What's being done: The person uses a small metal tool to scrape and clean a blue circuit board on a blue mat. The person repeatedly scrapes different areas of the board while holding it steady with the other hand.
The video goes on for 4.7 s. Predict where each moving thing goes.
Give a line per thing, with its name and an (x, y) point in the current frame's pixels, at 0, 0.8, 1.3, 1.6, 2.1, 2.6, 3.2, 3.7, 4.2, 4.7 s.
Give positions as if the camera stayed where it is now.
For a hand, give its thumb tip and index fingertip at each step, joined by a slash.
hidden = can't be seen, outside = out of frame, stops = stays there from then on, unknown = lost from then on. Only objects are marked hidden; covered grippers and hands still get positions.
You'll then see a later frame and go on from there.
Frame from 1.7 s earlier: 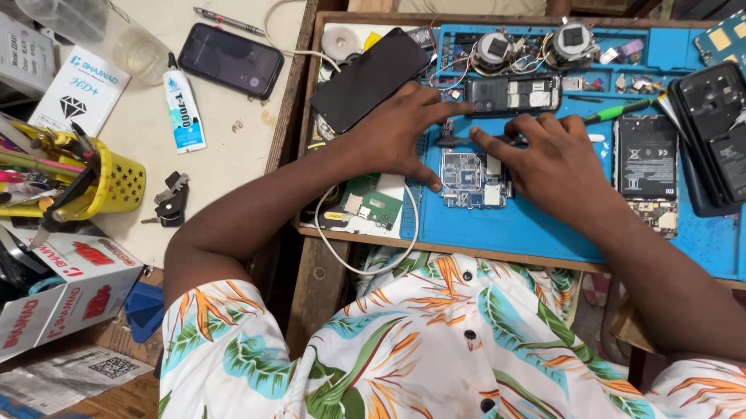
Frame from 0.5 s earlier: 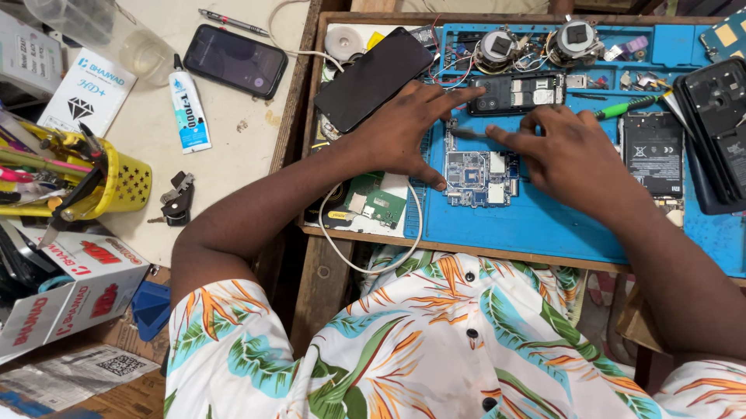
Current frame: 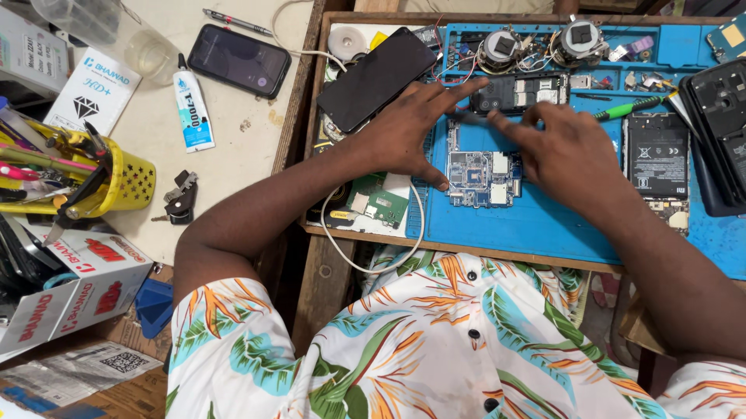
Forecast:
small dark-tipped cleaning tool: (480, 121) (482, 180) (476, 174) (472, 172) (486, 174) (470, 175) (492, 172) (490, 180) (472, 186) (497, 187)
left hand: (440, 190)/(480, 78) (440, 191)/(478, 95) (441, 191)/(466, 117) (439, 192)/(464, 120) stops
right hand: (525, 152)/(492, 120) (534, 194)/(491, 175) (531, 190)/(484, 168) (533, 185)/(483, 165) (530, 192)/(491, 171) (521, 192)/(473, 166) (540, 191)/(501, 168) (531, 196)/(495, 175) (524, 198)/(486, 177) (543, 198)/(499, 177)

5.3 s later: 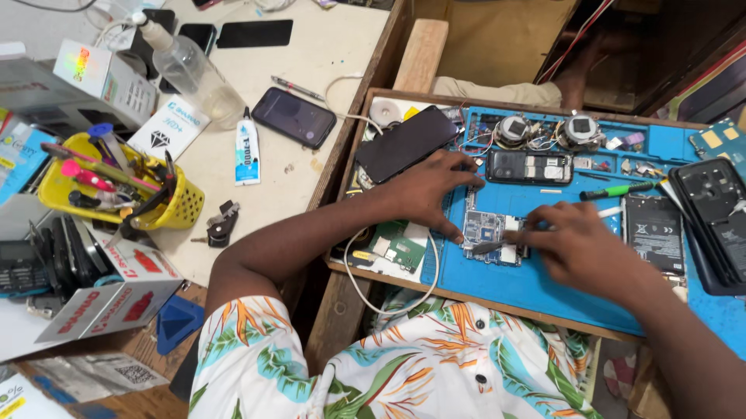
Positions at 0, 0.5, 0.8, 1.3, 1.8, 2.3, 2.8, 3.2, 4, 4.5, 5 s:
small dark-tipped cleaning tool: (498, 244) (511, 237) (497, 257) (533, 226) (503, 241) (531, 219) (491, 243) (500, 230) (524, 213) (492, 234) (524, 215)
right hand: (549, 251)/(505, 231) (551, 248)/(511, 230) (549, 260)/(505, 244) (568, 236)/(534, 218) (560, 244)/(524, 227) (571, 228)/(536, 211) (552, 247)/(506, 229) (547, 239)/(514, 223) (567, 227)/(526, 204) (557, 244)/(505, 222) (560, 229)/(522, 207)

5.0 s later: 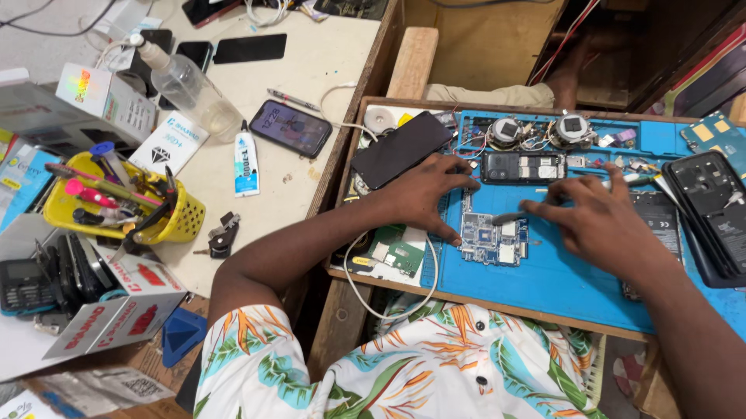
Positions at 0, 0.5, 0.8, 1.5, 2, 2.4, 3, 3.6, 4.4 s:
small dark-tipped cleaning tool: (518, 216) (491, 241) (512, 227) (513, 233) (518, 200) (523, 233) (534, 216) (541, 202) (509, 232)
blue circuit board: (492, 239) (493, 239) (494, 238) (512, 225) (512, 228) (510, 225) (510, 227) (504, 228) (496, 228)
left hand: (452, 244)/(475, 187) (454, 247)/(477, 187) (455, 247)/(477, 188) (456, 248)/(477, 188) (471, 246)/(488, 191) (462, 250)/(480, 214) (462, 250)/(475, 218) (462, 252)/(484, 212) (459, 247)/(473, 215)
right hand: (554, 229)/(516, 208) (549, 243)/(503, 223) (557, 240)/(514, 215) (553, 236)/(516, 217) (561, 228)/(531, 201) (563, 247)/(539, 230) (570, 237)/(539, 214) (582, 223)/(557, 206) (543, 249)/(520, 229)

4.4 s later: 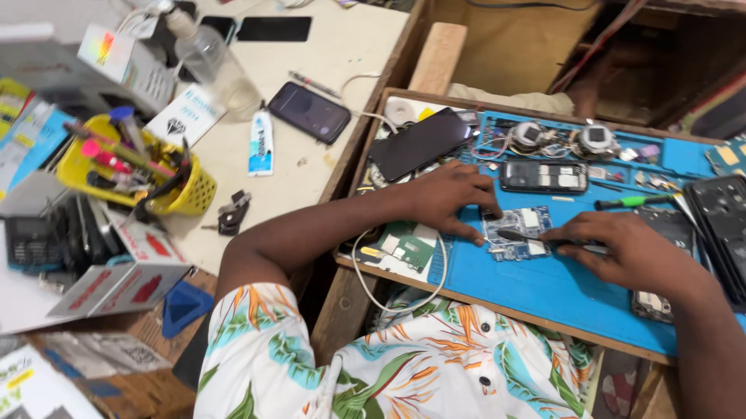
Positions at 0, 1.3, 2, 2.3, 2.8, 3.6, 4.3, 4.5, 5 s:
small dark-tipped cleaning tool: (529, 239) (558, 225) (544, 225) (546, 229) (546, 231) (558, 237) (536, 233) (562, 245) (528, 235)
right hand: (562, 259)/(541, 237) (587, 250)/(562, 229) (586, 248)/(565, 228) (581, 249)/(561, 229) (580, 251)/(559, 229) (582, 259)/(559, 236) (573, 249)/(554, 227) (581, 262)/(563, 243) (572, 253)/(555, 237)

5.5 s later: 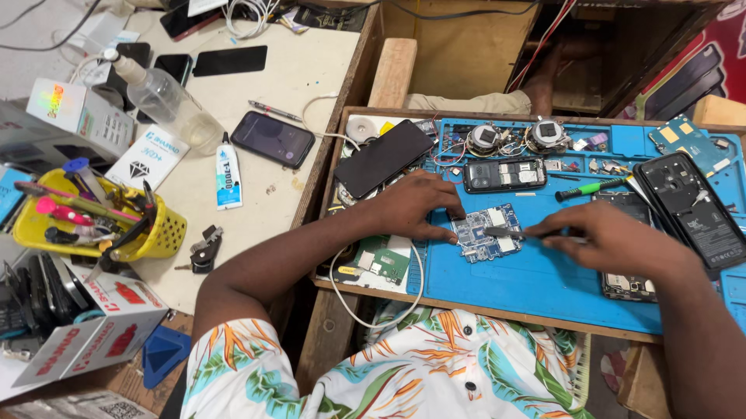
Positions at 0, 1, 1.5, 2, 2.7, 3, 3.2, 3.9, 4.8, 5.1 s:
small dark-tipped cleaning tool: (516, 234) (518, 236) (497, 223) (522, 225) (503, 230) (513, 225) (522, 229) (511, 219) (518, 227) (520, 236)
right hand: (540, 250)/(519, 233) (538, 251)/(519, 235) (538, 237)/(516, 221) (542, 239)/(521, 223) (534, 244)/(515, 228) (538, 243)/(519, 228) (538, 244)/(515, 229) (542, 237)/(518, 217) (543, 241)/(519, 227) (540, 246)/(518, 232)

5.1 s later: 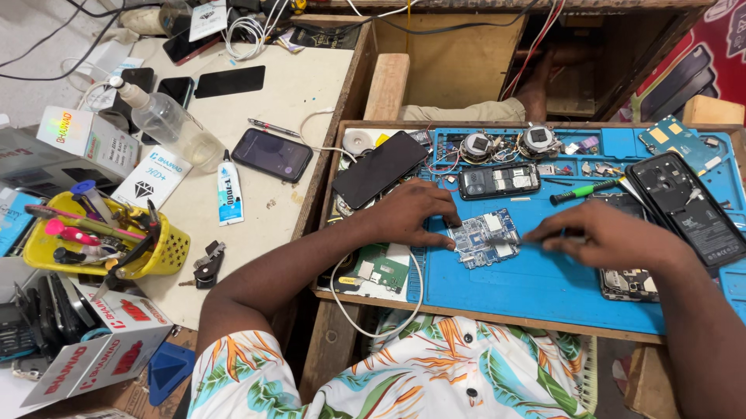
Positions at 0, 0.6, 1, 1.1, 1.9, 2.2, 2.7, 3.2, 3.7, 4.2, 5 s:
small dark-tipped cleaning tool: (516, 241) (514, 233) (510, 228) (504, 253) (510, 244) (507, 251) (525, 227) (526, 245) (511, 255) (517, 228) (503, 252)
right hand: (536, 250)/(514, 237) (535, 247)/(513, 233) (535, 249)/(513, 237) (530, 260)/(510, 248) (538, 255)/(519, 239) (536, 256)/(519, 243) (548, 239)/(531, 227) (546, 256)/(526, 243) (543, 261)/(525, 248) (544, 241)/(522, 227) (528, 261)/(509, 249)

